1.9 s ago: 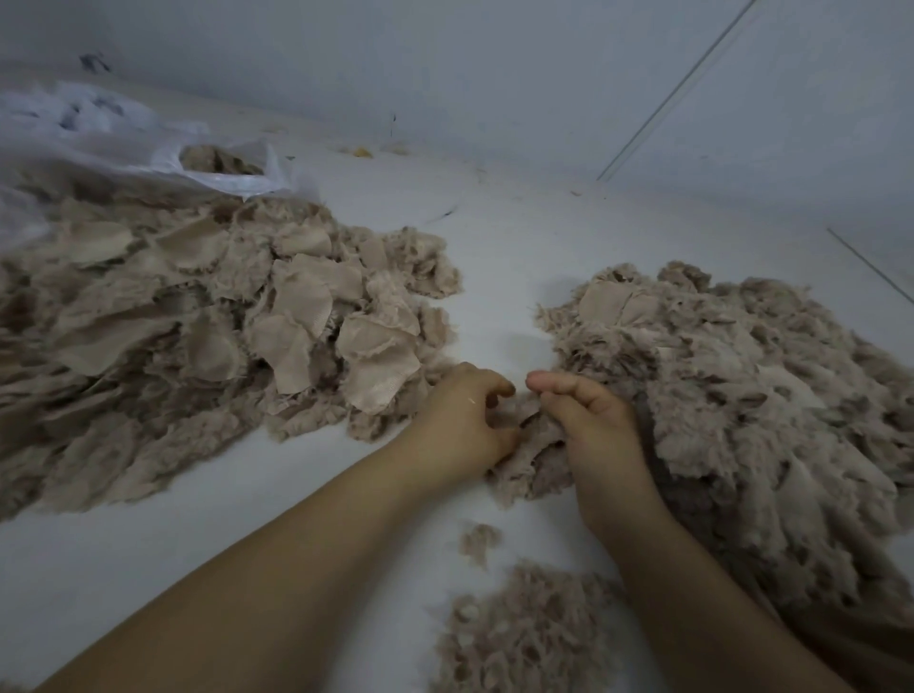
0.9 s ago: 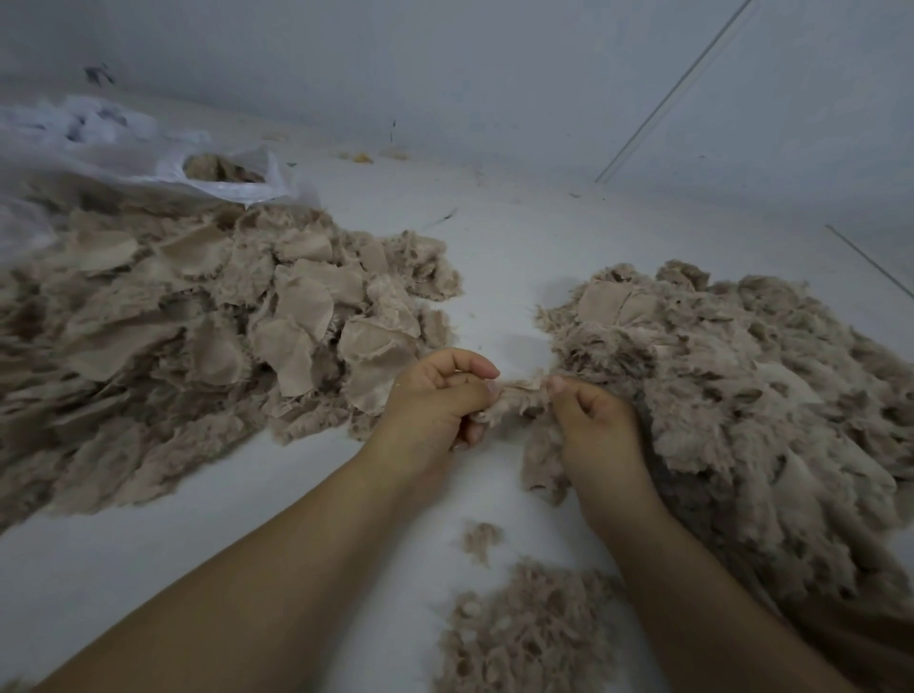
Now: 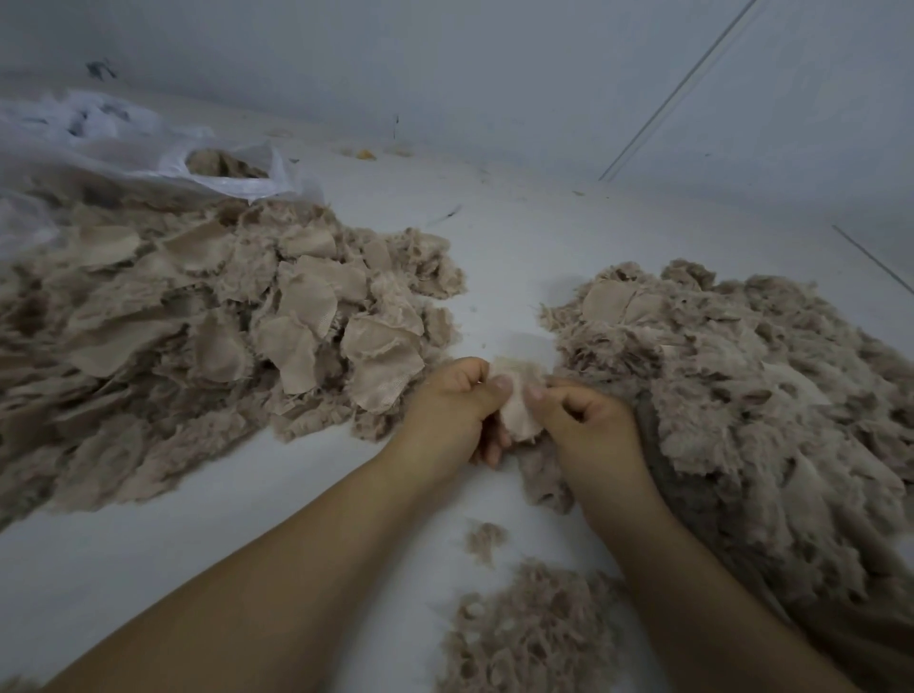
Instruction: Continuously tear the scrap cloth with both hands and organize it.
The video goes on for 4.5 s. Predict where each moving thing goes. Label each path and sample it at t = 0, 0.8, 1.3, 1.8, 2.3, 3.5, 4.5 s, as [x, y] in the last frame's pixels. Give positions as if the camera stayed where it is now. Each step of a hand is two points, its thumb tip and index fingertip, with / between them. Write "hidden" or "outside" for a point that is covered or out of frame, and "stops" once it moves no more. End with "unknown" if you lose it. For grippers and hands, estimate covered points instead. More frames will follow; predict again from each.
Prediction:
beige cloth scrap: [517, 400] [461, 321] hidden hidden hidden hidden hidden
beige cloth scrap: [544, 476] [544, 476] [544, 450] [533, 410] [525, 419] [536, 419] [536, 406]
left hand: [505, 379]/[507, 406] [484, 342]/[492, 336] [522, 407]/[525, 415] [513, 392]/[506, 391] [481, 362]/[490, 371] [520, 400]/[522, 415] [532, 446]/[493, 473]
right hand: [527, 382]/[515, 416] [560, 372]/[527, 397] [536, 388]/[521, 383] [543, 391]/[531, 386] [560, 392]/[567, 390] [530, 378]/[521, 408] [553, 384]/[540, 410]

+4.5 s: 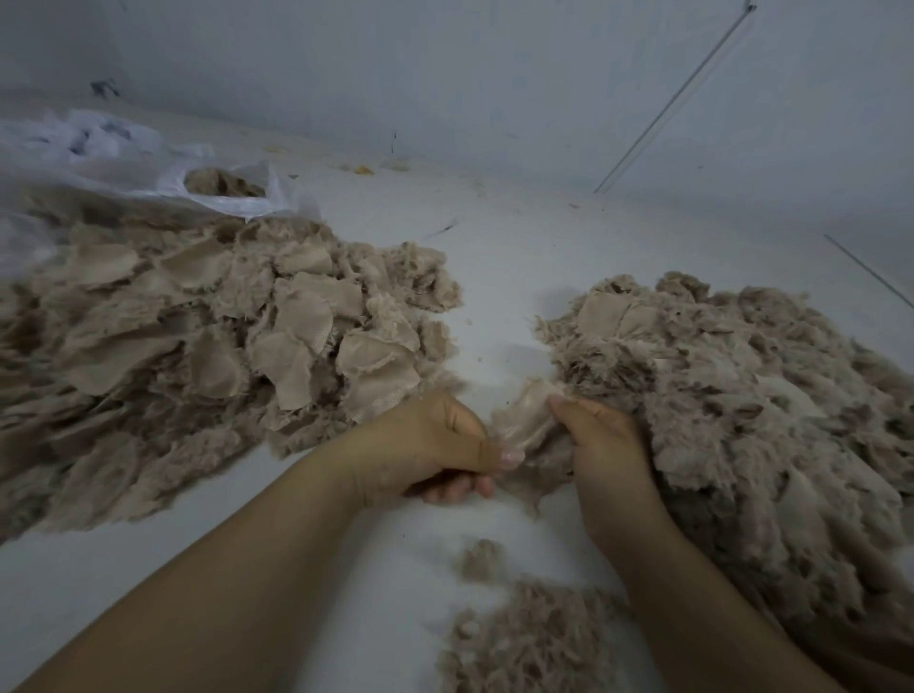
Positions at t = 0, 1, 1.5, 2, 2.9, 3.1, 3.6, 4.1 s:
beige cloth scrap: [528, 421] [531, 416] [430, 278] hidden hidden hidden hidden hidden
beige cloth scrap: hidden [541, 472] [541, 472] [528, 439] [509, 409] [508, 402] [515, 433] [509, 419]
left hand: [526, 461]/[488, 488] [526, 420]/[496, 443] [452, 333]/[454, 321] [516, 425]/[511, 436] [495, 385]/[486, 422] [494, 393]/[516, 395] [507, 399]/[514, 421] [531, 462]/[521, 423]
right hand: [548, 398]/[536, 424] [529, 412]/[521, 444] [567, 384]/[527, 416] [541, 397]/[516, 399] [543, 385]/[526, 413] [544, 378]/[525, 417] [527, 403]/[512, 410] [534, 397]/[515, 419]

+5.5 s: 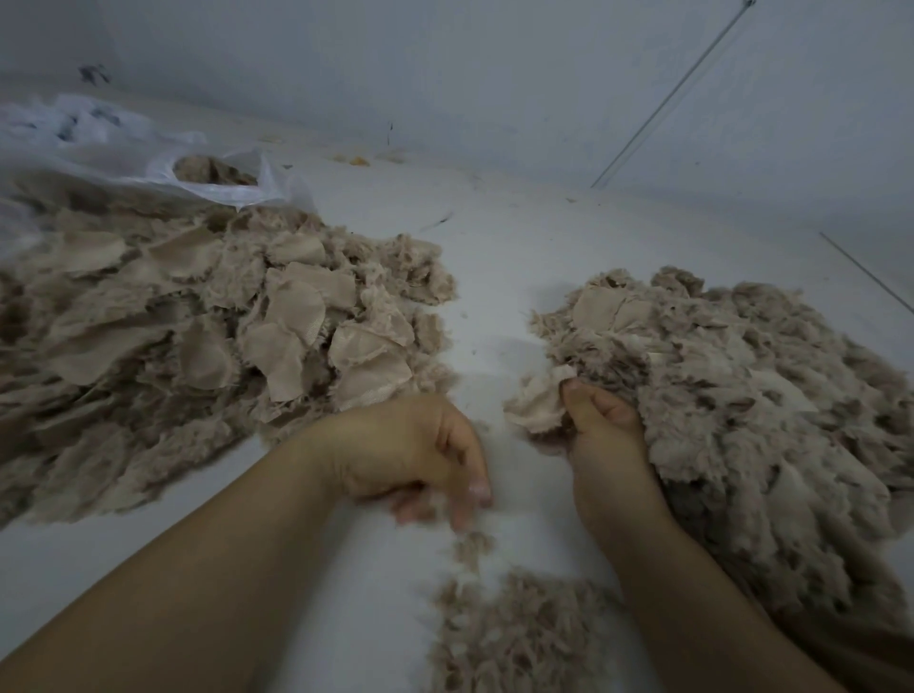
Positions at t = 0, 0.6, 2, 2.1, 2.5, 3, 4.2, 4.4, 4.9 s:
beige cloth scrap: [540, 402] [419, 273] hidden hidden hidden hidden hidden hidden hidden
beige cloth scrap: hidden [542, 423] [514, 403] [507, 398] [508, 403] [520, 396] [506, 412] [508, 419] [514, 407]
left hand: [484, 494]/[492, 498] [454, 326]/[458, 308] [508, 377]/[500, 413] [507, 375]/[499, 412] [497, 374]/[505, 397] [497, 385]/[497, 398] [471, 347]/[483, 393] [506, 361]/[499, 404] [512, 384]/[498, 417]
right hand: [565, 382]/[541, 389] [574, 372]/[558, 410] [534, 372]/[511, 400] [508, 390]/[505, 400] [514, 392]/[505, 393] [543, 380]/[539, 408] [531, 386]/[508, 415] [527, 386]/[504, 408] [540, 375]/[510, 393]

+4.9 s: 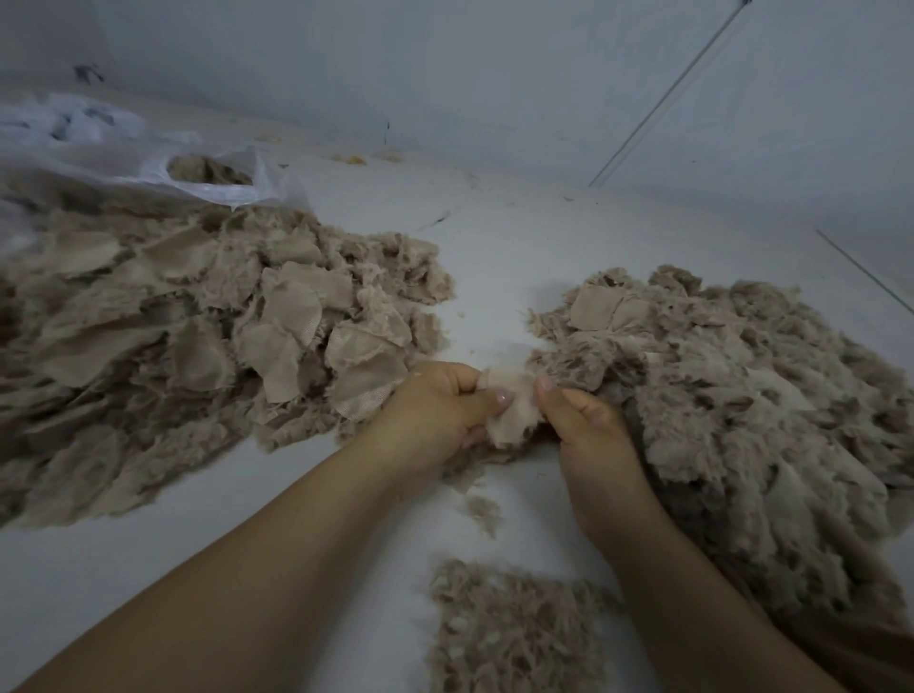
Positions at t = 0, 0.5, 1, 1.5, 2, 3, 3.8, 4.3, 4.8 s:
beige cloth scrap: [511, 407] [403, 251] hidden hidden hidden hidden hidden hidden hidden
beige cloth scrap: [493, 451] [493, 451] [512, 418] [519, 399] [526, 407] [499, 456] [519, 420] [495, 399] hidden
left hand: [510, 385]/[495, 418] [457, 345]/[446, 304] [491, 396]/[487, 409] [495, 371]/[494, 383] [463, 400]/[470, 413] [534, 389]/[492, 421] [517, 476]/[472, 479] [481, 373]/[477, 403] [531, 389]/[565, 327]
right hand: [537, 375]/[507, 393] [553, 376]/[533, 413] [531, 392]/[508, 387] [539, 387]/[507, 390] [541, 381]/[519, 400] [508, 398]/[499, 432] [539, 389]/[516, 395] [527, 383]/[519, 426] [591, 372]/[572, 422]

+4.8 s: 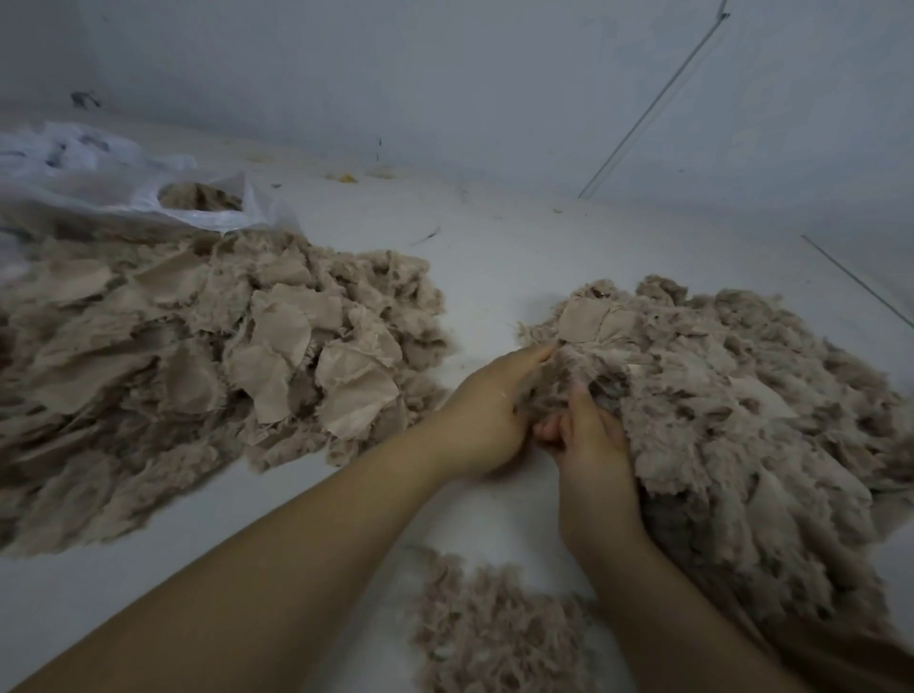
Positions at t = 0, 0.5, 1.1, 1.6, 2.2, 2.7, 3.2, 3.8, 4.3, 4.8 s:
beige cloth scrap: [550, 389] [549, 403] [489, 433] [480, 407] [479, 402] [500, 437] [496, 431] [488, 419] [476, 441] [486, 431]
left hand: [519, 402]/[551, 341] [542, 431]/[525, 446] [507, 447]/[507, 434] [480, 414]/[466, 445] [469, 402]/[449, 438] [462, 420]/[481, 402] [496, 422]/[492, 429] [493, 407]/[467, 446] [478, 395]/[470, 445] [500, 415]/[455, 458]
right hand: [577, 385]/[559, 435] [590, 388]/[559, 381] [537, 397]/[518, 381] [520, 407]/[508, 383] [518, 395]/[501, 418] [511, 394]/[499, 409] [505, 395]/[493, 418] [508, 399]/[493, 424] [493, 403]/[490, 451] [505, 403]/[483, 413]

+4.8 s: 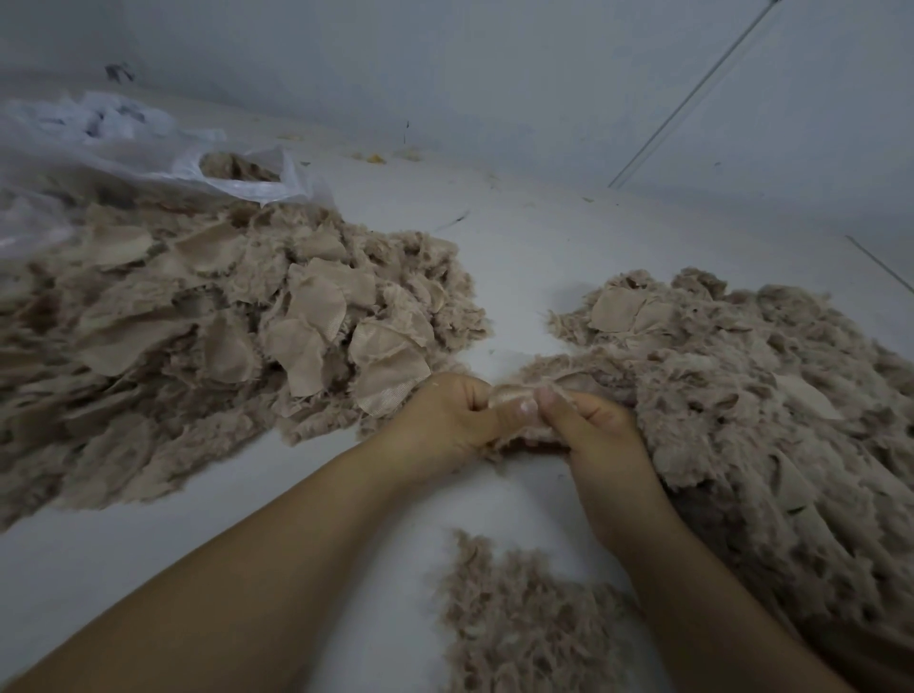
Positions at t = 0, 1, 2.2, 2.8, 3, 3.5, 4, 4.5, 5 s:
beige cloth scrap: hidden hidden [517, 418] [522, 405] [523, 413] [541, 420] [534, 417] [378, 216] hidden
left hand: [538, 400]/[488, 441] [556, 414]/[510, 459] [512, 411]/[500, 427] [503, 411]/[496, 407] [505, 388]/[499, 413] [523, 396]/[503, 427] [537, 467]/[508, 498] [497, 340]/[481, 297] [564, 389]/[571, 405]
right hand: [540, 389]/[515, 398] [541, 386]/[516, 434] [587, 372]/[538, 371] [529, 411]/[518, 407] [532, 417]/[515, 418] [543, 386]/[531, 418] [546, 381]/[538, 415] [597, 366]/[588, 342] [604, 366]/[587, 345]

